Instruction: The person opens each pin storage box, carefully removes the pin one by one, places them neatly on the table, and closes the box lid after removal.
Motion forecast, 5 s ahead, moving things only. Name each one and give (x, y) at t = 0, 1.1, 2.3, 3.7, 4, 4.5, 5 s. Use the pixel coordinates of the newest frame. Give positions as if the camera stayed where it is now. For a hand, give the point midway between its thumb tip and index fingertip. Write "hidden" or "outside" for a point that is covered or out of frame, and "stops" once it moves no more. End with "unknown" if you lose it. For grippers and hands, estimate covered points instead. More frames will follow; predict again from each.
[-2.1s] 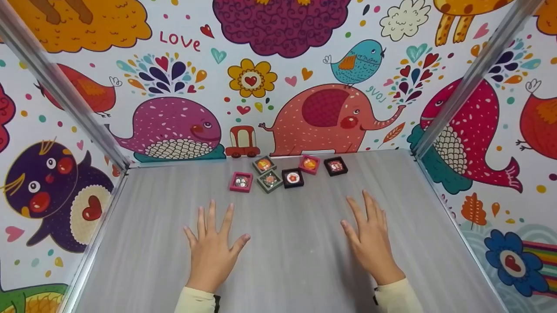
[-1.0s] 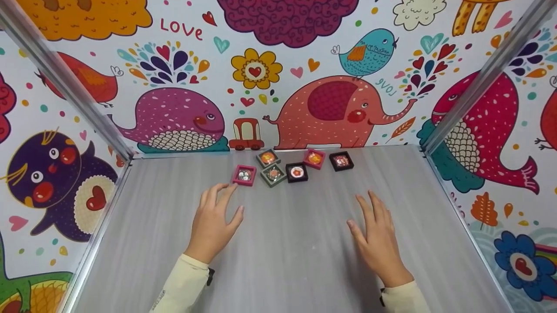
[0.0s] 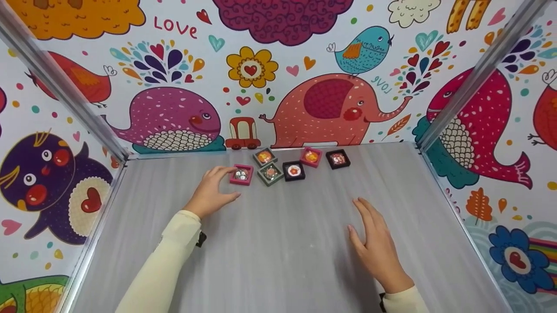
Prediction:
pink square pin box: (241, 175) (241, 175) (243, 174) (245, 177) (249, 176) (259, 186) (260, 193)
round pin with white figures: (241, 175) (241, 175) (241, 173) (245, 177) (248, 177) (259, 186) (260, 193)
left hand: (238, 185) (237, 182) (244, 178) (246, 182) (249, 183) (260, 191) (263, 197)
right hand: (351, 217) (348, 221) (363, 227) (363, 229) (362, 230) (366, 232) (366, 226)

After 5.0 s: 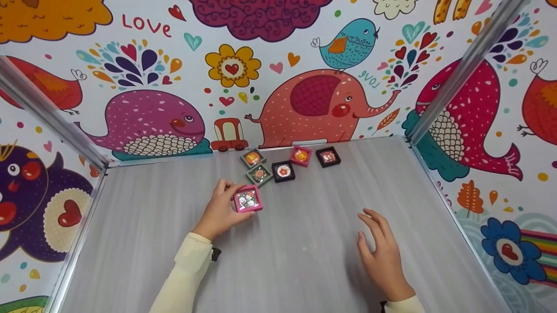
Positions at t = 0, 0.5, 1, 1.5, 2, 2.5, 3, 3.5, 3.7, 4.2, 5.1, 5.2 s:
pink square pin box: (247, 200) (257, 203) (273, 201) (283, 195) (288, 194) (288, 195) (290, 198) stops
round pin with white figures: (247, 200) (257, 203) (273, 201) (283, 196) (288, 194) (288, 195) (290, 199) stops
left hand: (251, 202) (260, 206) (278, 203) (287, 199) (291, 197) (292, 198) (295, 202) (297, 205) stops
right hand: (358, 227) (345, 214) (313, 203) (296, 188) (296, 188) (294, 190) (294, 194) (296, 197) (296, 195) (296, 194) (298, 200) (297, 199)

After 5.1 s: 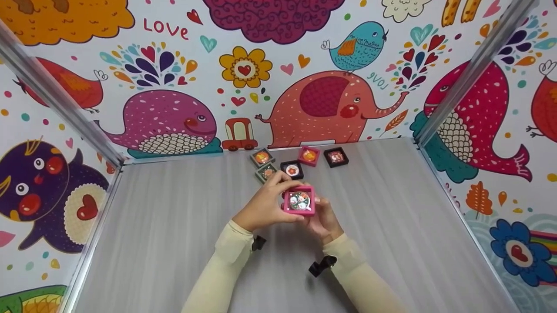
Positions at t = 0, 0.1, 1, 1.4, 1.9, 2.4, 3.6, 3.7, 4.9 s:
pink square pin box: (299, 200) (299, 198) (297, 197) (299, 195) (299, 195) (297, 194) (297, 196) (296, 195) (283, 202)
round pin with white figures: (299, 201) (299, 199) (296, 197) (298, 195) (299, 195) (296, 194) (299, 194) (298, 193) (303, 189)
left hand: (306, 204) (305, 203) (301, 199) (308, 198) (307, 197) (305, 194) (287, 190) (285, 189) (274, 195)
right hand: (307, 196) (306, 196) (303, 194) (305, 194) (304, 194) (303, 194) (308, 187) (309, 183) (299, 192)

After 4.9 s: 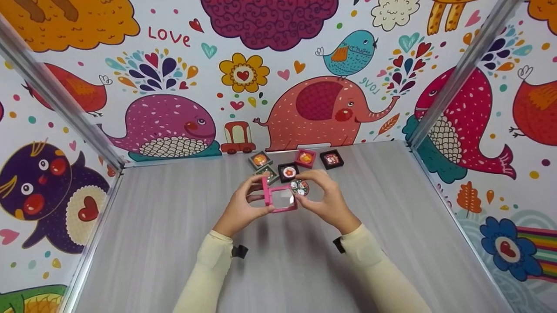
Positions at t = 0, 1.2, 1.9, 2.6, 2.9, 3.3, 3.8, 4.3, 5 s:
pink square pin box: (280, 197) (248, 211) (248, 212) (264, 225) stops
round pin with white figures: (299, 187) (321, 191) (322, 202) (327, 207) stops
left hand: (272, 194) (237, 213) (238, 213) (241, 185) (262, 173) (274, 177) (273, 179) stops
right hand: (295, 190) (315, 194) (317, 205) (322, 211) stops

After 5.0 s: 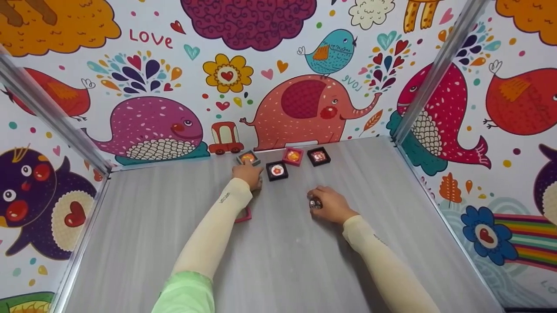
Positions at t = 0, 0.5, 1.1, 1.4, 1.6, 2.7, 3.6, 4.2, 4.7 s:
green square pin box: (259, 178) (264, 183) (279, 184) (283, 188) (283, 190) (281, 203) (275, 203) (281, 209) (282, 210)
round green and orange pin: hidden (263, 183) (278, 186) (282, 189) (282, 190) (281, 204) (275, 204) (283, 207) (285, 208)
left hand: (261, 180) (271, 186) (289, 187) (294, 189) (294, 192) (293, 206) (285, 199) (278, 201) (270, 202)
right hand: (309, 208) (309, 207) (292, 183) (285, 189) (286, 193) (285, 205) (282, 202) (284, 205) (288, 205)

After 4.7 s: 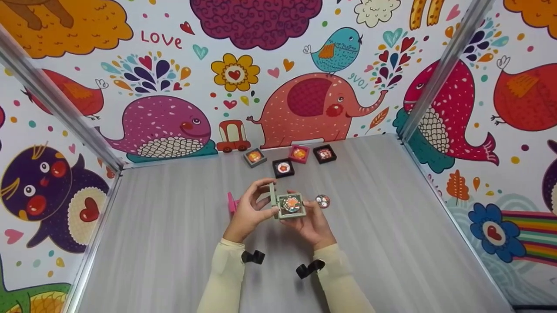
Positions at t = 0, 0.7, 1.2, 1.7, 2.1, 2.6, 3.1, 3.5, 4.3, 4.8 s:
green square pin box: (288, 205) (280, 209) (279, 214) (262, 235) (257, 238) stops
round green and orange pin: (292, 203) (287, 206) (286, 207) (305, 191) (322, 189) (327, 212) (325, 220) stops
left hand: (276, 198) (271, 202) (269, 210) (253, 230) (248, 236) (248, 237) (244, 238) (236, 245) (234, 248) (234, 249)
right hand: (295, 201) (286, 206) (281, 210) (300, 194) (316, 191) (321, 212) (321, 225) (310, 202) (281, 172) (281, 173)

